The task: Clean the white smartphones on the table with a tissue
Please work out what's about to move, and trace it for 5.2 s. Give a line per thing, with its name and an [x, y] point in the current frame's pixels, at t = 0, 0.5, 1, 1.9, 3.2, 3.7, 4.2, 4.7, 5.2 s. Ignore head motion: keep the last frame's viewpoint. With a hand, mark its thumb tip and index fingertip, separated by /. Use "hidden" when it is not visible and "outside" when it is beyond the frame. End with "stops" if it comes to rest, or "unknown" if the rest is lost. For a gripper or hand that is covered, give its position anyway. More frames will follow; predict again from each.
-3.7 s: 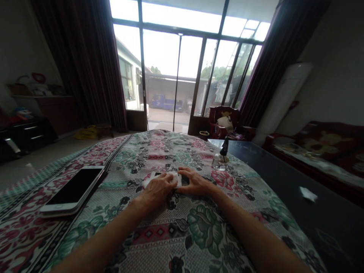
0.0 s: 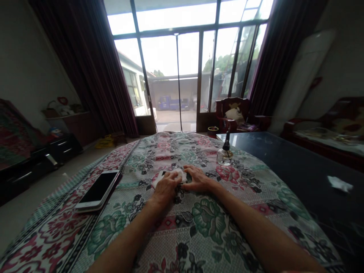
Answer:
white tissue: [179, 175] [162, 173] [171, 174] [180, 171] [160, 181] [164, 179] [168, 180] [150, 166] [159, 171]
left hand: [177, 185]/[183, 180] [160, 180]/[166, 177] [170, 181]/[174, 179] [178, 179]/[183, 178] [153, 183]/[162, 184] [162, 183]/[166, 184] [161, 178]/[167, 183] [144, 169]/[153, 170] [153, 175]/[161, 176]

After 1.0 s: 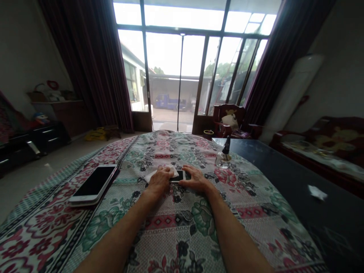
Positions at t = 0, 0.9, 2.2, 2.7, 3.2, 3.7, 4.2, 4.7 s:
white tissue: [171, 172] [181, 170] [161, 178] [165, 177] [168, 178] [151, 163] [160, 168] [159, 169]
left hand: [170, 179]/[174, 178] [178, 178]/[183, 178] [153, 180]/[162, 182] [161, 181]/[166, 182] [161, 176]/[167, 181] [145, 166]/[153, 167] [153, 172]/[161, 174] [151, 174]/[159, 174]

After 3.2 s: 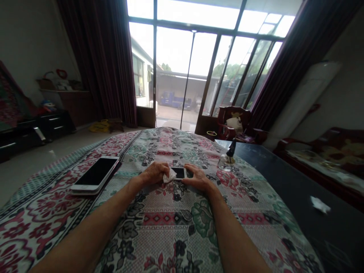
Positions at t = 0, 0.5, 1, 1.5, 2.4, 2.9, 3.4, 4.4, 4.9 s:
small white smartphone: [176, 173] [172, 173] [172, 173] [174, 175] [175, 174] [175, 174] [172, 173] [182, 170] [209, 169]
white tissue: [169, 176] [153, 159] [162, 165] [161, 166] [174, 164] [172, 168] [151, 170] [142, 174] [142, 174]
left hand: [162, 173]/[168, 179] [147, 161]/[155, 164] [154, 169]/[162, 171] [153, 170]/[160, 171] [168, 168]/[174, 166] [168, 180]/[171, 176] [143, 171]/[151, 175] [178, 179]/[182, 175] [207, 178]/[209, 175]
right hand: [183, 181]/[182, 167] [183, 181]/[182, 167] [183, 182]/[183, 167] [186, 183]/[183, 168] [179, 177]/[182, 162] [171, 192]/[179, 160] [170, 191]/[181, 159] [184, 184]/[184, 165] [215, 180]/[212, 166]

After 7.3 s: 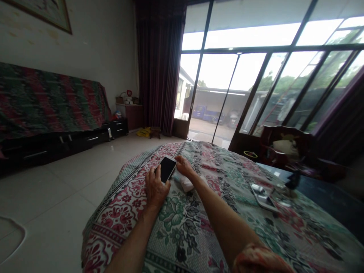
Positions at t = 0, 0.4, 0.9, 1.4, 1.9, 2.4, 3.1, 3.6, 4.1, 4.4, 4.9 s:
white smartphone: [166, 171] [194, 181] [216, 197] [217, 198] [219, 196] [218, 195] [219, 196] [219, 196] [220, 195] [218, 193] [218, 193]
white tissue: [185, 182] [185, 182] [185, 182] [185, 182] [201, 182] [200, 178] [215, 193] [214, 186] [215, 184] [218, 184] [220, 178]
left hand: [166, 178]/[160, 165] [196, 194]/[192, 176] [226, 219]/[216, 194] [216, 214]/[215, 195] [203, 187]/[202, 179] [200, 179]/[201, 180] [217, 200]/[219, 203] [215, 187]/[216, 191] [216, 186]/[217, 190] [219, 188]/[220, 191] [221, 180]/[222, 183]
right hand: [177, 164]/[173, 159] [211, 177]/[207, 172] [228, 191]/[222, 184] [230, 205]/[224, 193] [218, 207]/[227, 194] [210, 207]/[226, 192] [214, 208]/[228, 197] [213, 208]/[228, 198] [214, 207]/[228, 197] [210, 203]/[226, 195] [210, 203]/[226, 195]

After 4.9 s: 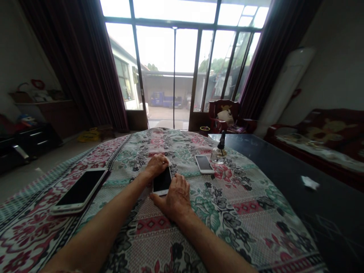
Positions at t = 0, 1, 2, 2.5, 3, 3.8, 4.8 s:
white tissue: [167, 161] [167, 160] [164, 161] [158, 180] [157, 160] [156, 185] [165, 178]
left hand: [167, 163]/[169, 166] [168, 163]/[169, 166] [162, 163]/[164, 164] [158, 183]/[159, 187] [158, 164]/[159, 166] [155, 188]/[156, 191] [165, 182]/[164, 187]
right hand: [152, 194]/[170, 177] [152, 195]/[170, 179] [151, 195]/[170, 179] [153, 195]/[170, 178] [152, 196]/[169, 179] [160, 195]/[167, 181] [167, 192]/[171, 176]

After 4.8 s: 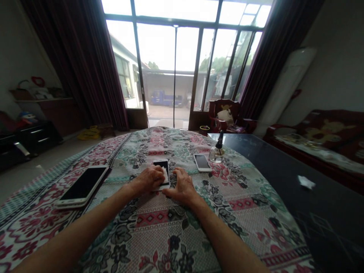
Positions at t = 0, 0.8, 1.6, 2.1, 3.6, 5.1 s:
white tissue: [164, 175] [166, 171] [167, 179] [160, 177] [155, 169] [158, 159]
left hand: [164, 179]/[163, 184] [166, 175]/[165, 180] [166, 185]/[163, 190] [159, 183]/[158, 187] [155, 174]/[155, 180] [159, 161]/[160, 165]
right hand: [166, 189]/[170, 173] [168, 187]/[171, 179] [175, 186]/[171, 178] [170, 186]/[170, 179] stops

